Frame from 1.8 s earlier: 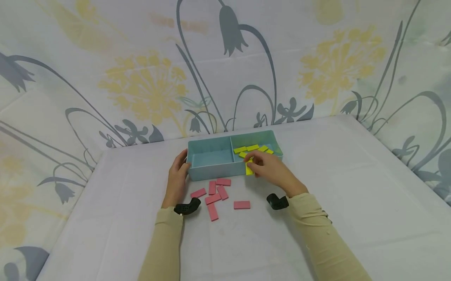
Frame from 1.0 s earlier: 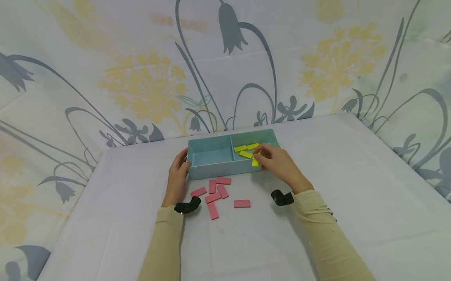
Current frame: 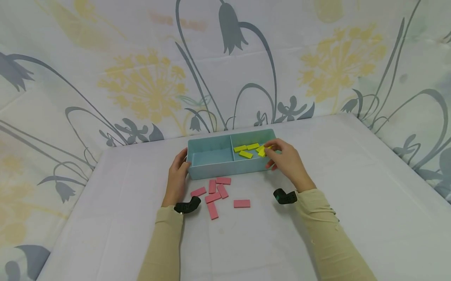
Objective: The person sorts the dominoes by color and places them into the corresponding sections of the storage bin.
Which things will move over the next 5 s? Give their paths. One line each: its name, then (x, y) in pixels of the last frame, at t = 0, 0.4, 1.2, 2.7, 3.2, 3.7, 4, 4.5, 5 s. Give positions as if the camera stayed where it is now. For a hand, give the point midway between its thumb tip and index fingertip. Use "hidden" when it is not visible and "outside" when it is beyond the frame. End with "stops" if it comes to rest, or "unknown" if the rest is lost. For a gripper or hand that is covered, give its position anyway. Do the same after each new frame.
right hand: (266, 148) (266, 148) (260, 151) (263, 149) (264, 149) (268, 145) (275, 141) (283, 138) (283, 141)

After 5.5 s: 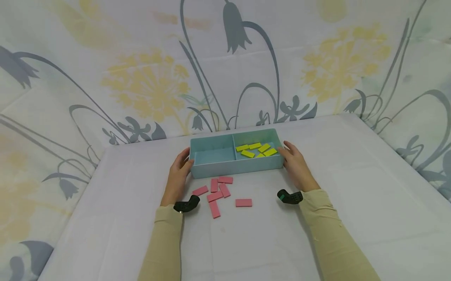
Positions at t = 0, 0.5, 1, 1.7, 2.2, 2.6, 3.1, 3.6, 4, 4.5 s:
pink domino: (200, 190) (200, 190) (200, 190) (200, 190) (202, 191) (207, 190) (205, 192) (204, 195) (202, 195) (207, 182)
left hand: (193, 153) (193, 157) (192, 168) (197, 181) (203, 188) (209, 190) (210, 189) (208, 188) (207, 186) (206, 177)

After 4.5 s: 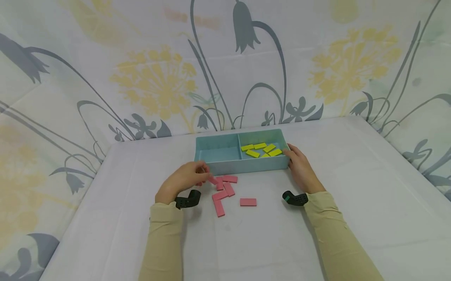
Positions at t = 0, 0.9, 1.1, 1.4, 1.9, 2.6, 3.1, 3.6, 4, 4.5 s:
pink domino: (212, 180) (215, 166) (214, 161) (215, 156) (218, 154) (225, 153) (232, 157) stops
left hand: (212, 176) (213, 166) (212, 161) (213, 155) (217, 153) (225, 154) (232, 159) (231, 159) (231, 159) (228, 157)

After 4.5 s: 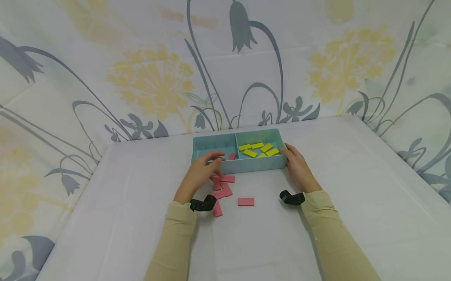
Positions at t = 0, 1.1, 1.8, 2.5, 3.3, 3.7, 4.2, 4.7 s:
left hand: (225, 157) (222, 165) (220, 173) (218, 178) (219, 183) stops

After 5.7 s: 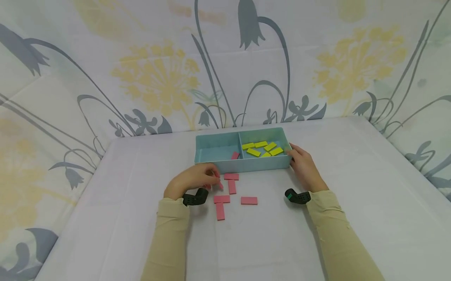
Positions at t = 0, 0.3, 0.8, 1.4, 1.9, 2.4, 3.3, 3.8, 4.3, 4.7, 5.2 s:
pink domino: (219, 185) (219, 182) (214, 178) (204, 166) (210, 162) (214, 161) (219, 152) (222, 151) (221, 152) (224, 154) (233, 151)
left hand: (221, 180) (220, 179) (215, 172) (207, 161) (211, 158) (214, 156) (218, 152) (223, 152) (224, 151) stops

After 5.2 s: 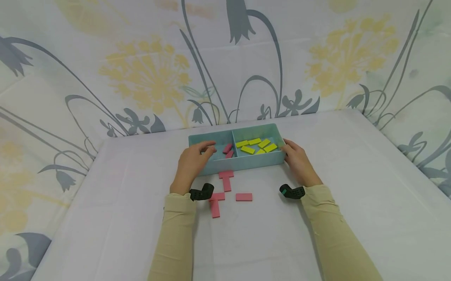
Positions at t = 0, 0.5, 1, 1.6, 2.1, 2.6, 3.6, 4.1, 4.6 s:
pink domino: (226, 174) (226, 174) (226, 174) (226, 174) (226, 174) (227, 174) (230, 180) (231, 181) (234, 182)
pink domino: (227, 184) (227, 184) (227, 184) (227, 184) (227, 184) (227, 184) (227, 191) (228, 193) (231, 196)
left hand: (217, 145) (216, 146) (219, 147) (226, 166) (223, 176) (228, 178) (230, 179) (231, 182) (232, 184)

